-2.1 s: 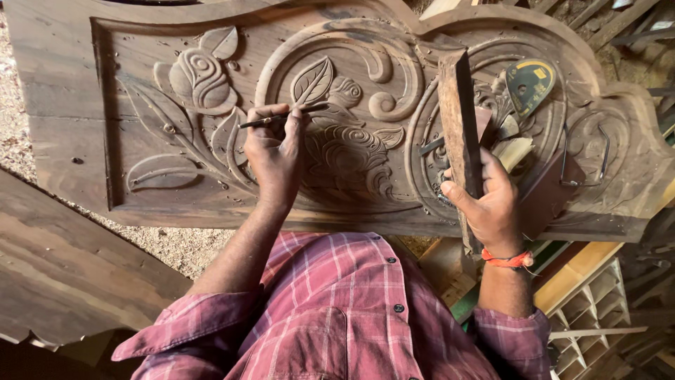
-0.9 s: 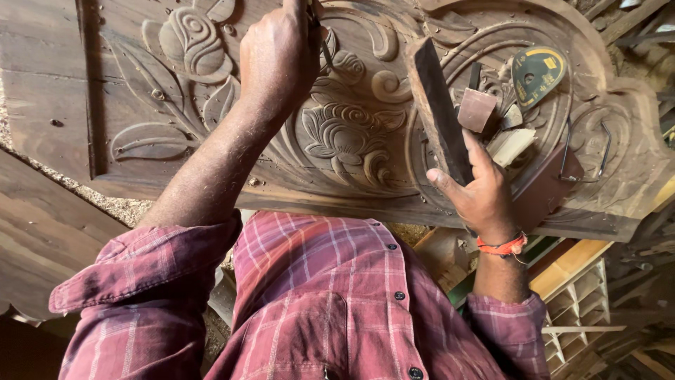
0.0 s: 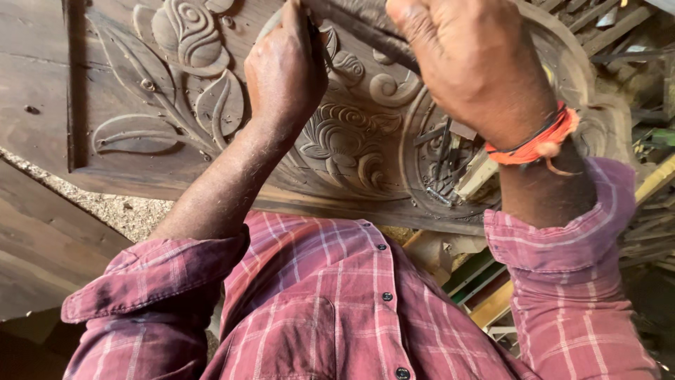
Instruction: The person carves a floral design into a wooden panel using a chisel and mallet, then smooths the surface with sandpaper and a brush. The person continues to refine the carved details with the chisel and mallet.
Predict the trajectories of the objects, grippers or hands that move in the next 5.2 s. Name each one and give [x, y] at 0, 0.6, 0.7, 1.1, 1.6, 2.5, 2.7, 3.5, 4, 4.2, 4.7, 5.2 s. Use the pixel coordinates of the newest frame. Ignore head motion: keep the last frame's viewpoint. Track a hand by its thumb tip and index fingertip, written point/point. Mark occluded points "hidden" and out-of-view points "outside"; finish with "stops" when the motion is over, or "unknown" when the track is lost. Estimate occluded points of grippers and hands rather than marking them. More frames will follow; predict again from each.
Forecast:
thin metal chisel: [322, 44] [329, 32] [333, 33] [346, 35] [359, 32] [367, 42] [371, 48] [374, 66] [380, 68] [344, 81] [262, 112] [272, 70]
wooden stick mallet: [374, 26] [432, 27] [441, 27] [431, 37] [465, 54] [453, 77] [454, 83] [452, 101] [446, 121] [430, 135] [402, 163] [402, 160]
left hand: [316, 28]/[298, 14] [332, 27]/[320, 14] [335, 23]/[325, 13] [348, 32]/[342, 15] [358, 31]/[358, 16] [368, 53]/[366, 37] [370, 59]/[369, 42] [377, 69]/[383, 65] [388, 38]/[372, 49] outside [272, 110]/[269, 104] [283, 64]/[276, 62]

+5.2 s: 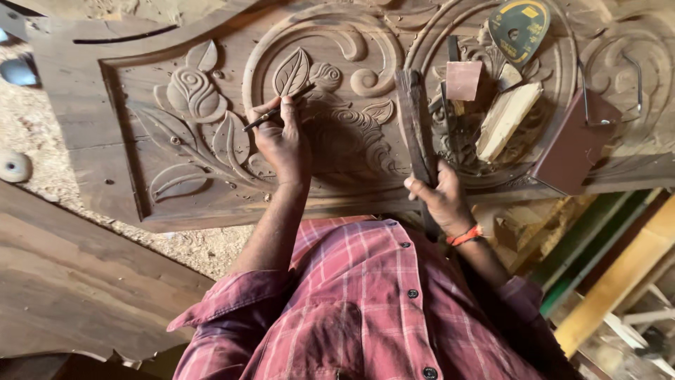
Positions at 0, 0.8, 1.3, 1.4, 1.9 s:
thin metal chisel: [277, 109] hidden hidden hidden [263, 99]
wooden stick mallet: [418, 150] [208, 122] [234, 100] [242, 88] [204, 83]
left hand: [284, 101]/[279, 101] [302, 116]/[295, 115] [287, 105]/[280, 102] [285, 104]/[283, 102] [279, 96]/[280, 99]
right hand: [408, 181]/[414, 175] [271, 89]/[206, 66] [256, 83]/[214, 81] [261, 74]/[216, 70] [248, 63]/[197, 52]

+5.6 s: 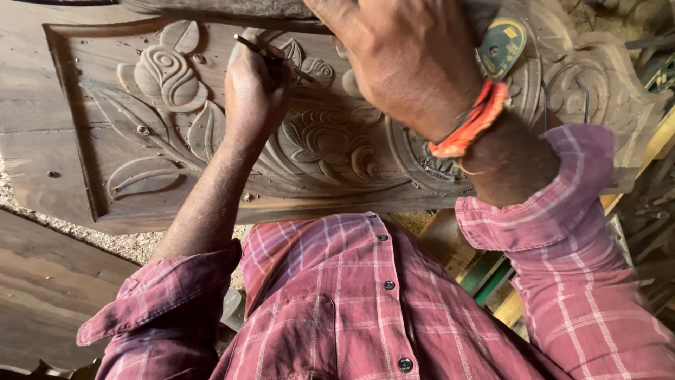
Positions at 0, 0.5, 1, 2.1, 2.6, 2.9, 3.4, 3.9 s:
thin metal chisel: [274, 59] [290, 68] [280, 58] [300, 79] [282, 68] [284, 68] hidden hidden
wooden stick mallet: hidden [319, 28] [314, 16] [323, 46] [303, 25] [296, 30] [315, 56] [281, 67]
left hand: [279, 66]/[272, 58] [281, 67]/[282, 71] [289, 61]/[279, 60] [289, 69]/[280, 90] [283, 65]/[272, 66] [282, 62]/[268, 66] [282, 71]/[280, 87] [283, 79]/[271, 80]

